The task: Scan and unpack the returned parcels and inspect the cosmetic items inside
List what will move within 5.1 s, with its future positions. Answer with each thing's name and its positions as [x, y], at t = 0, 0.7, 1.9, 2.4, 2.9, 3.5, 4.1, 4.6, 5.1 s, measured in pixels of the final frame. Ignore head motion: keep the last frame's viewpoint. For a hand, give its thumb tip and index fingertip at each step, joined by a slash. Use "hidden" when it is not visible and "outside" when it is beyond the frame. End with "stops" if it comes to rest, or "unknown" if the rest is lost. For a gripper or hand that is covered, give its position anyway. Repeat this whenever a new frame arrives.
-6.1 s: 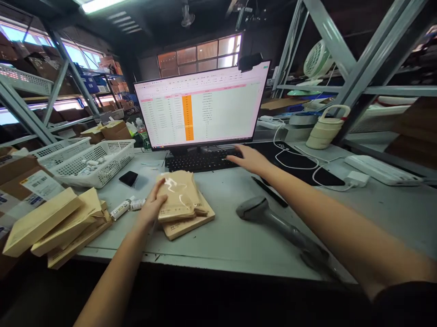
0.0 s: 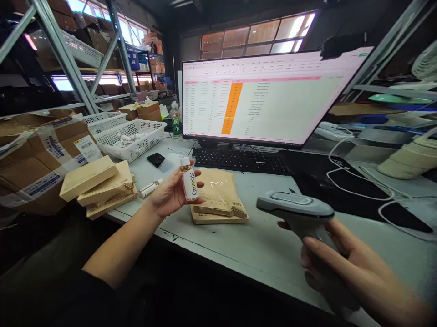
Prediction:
small white-capped cosmetic bottle: [189, 181] [196, 191] [172, 176] [181, 188] stops
gray barcode scanner: [309, 223] [267, 235] [300, 225] [300, 229] stops
black computer mouse: [318, 184] [318, 184] [318, 184] [323, 181] [326, 182] [328, 182] [324, 180] [320, 178] [325, 180]
left hand: [184, 170]/[191, 161] [196, 174]/[203, 173] [179, 173]/[173, 167] [188, 181]/[183, 175] [169, 172]/[165, 167] [166, 172]/[169, 169] stops
right hand: [301, 233]/[291, 218] [266, 253]/[252, 224] [295, 222]/[292, 203] [311, 178]/[315, 173] [316, 182]/[317, 174] [316, 182]/[316, 174] [296, 173]/[288, 167] [309, 175]/[311, 170] [315, 178]/[315, 173]

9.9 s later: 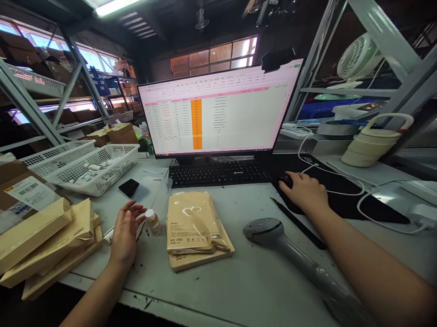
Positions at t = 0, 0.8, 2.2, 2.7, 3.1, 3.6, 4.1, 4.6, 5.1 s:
glossy tan product pouch: [193, 221] [193, 221] [193, 221] [193, 221] [193, 221] [193, 221] [194, 221] [194, 308] outside
black computer mouse: [291, 183] [294, 185] [293, 183] [291, 183] [292, 184] [288, 192] stops
left hand: [129, 208]/[134, 201] [132, 206]/[137, 202] [132, 207]/[136, 202] [131, 207]/[135, 201] [129, 207]/[138, 204] [145, 245]/[151, 232] [175, 274]/[160, 231] outside/[172, 296] outside/[165, 293]
right hand: [281, 179]/[287, 174] [285, 181]/[285, 176] [285, 180]/[287, 175] [281, 180]/[287, 176] [281, 180]/[286, 175] [222, 191]/[222, 177] [207, 237]/[217, 198] outside outside

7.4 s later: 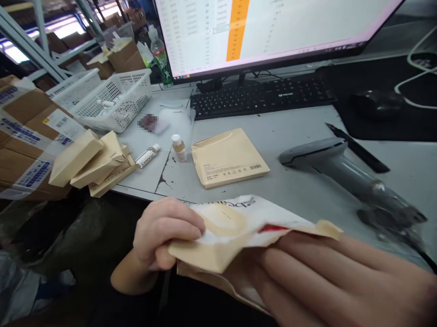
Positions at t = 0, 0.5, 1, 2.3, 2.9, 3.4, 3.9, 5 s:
glossy tan product pouch: [236, 245] [235, 218] [225, 221] [215, 243] [251, 134] [241, 164] [243, 172] [243, 181]
flat tan product packet: [229, 158] [229, 158] [229, 158] [229, 158] [214, 164] [210, 169] [210, 173] [209, 174]
left hand: [167, 266]/[197, 235] [224, 264]/[226, 226] [207, 268]/[211, 233] [201, 207]/[202, 206] [201, 189]/[198, 171] [210, 195]/[206, 172] [209, 196]/[203, 168] [95, 180]/[65, 177]

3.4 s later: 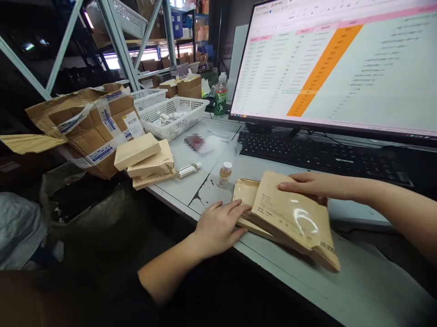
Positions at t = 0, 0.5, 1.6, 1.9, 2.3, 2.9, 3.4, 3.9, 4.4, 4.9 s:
glossy tan product pouch: [294, 213] [296, 223] [294, 233] stops
translucent printed plastic sheet: [219, 148] [219, 148] [222, 146] [234, 132] [290, 120] [314, 171] [320, 184] hidden hidden hidden
translucent printed plastic sheet: hidden hidden [222, 147] [234, 132] [288, 121] [306, 167] [249, 153] [259, 170] [221, 155] [249, 164]
left hand: [248, 232]/[250, 206] [246, 232]/[249, 202] [142, 174]/[122, 163] [144, 176]/[122, 164] [184, 179]/[173, 157] [249, 201]/[260, 190] [227, 192]/[226, 170] [224, 197]/[223, 183] [212, 186]/[209, 185] [234, 200]/[240, 191]
right hand: [276, 175]/[282, 193] [272, 179]/[278, 194] [231, 151]/[239, 149] [249, 128]/[255, 123] [327, 117]/[336, 111] [369, 157]/[361, 151] [376, 165]/[373, 168] [428, 162]/[379, 188] outside/[434, 206] outside/[430, 198]

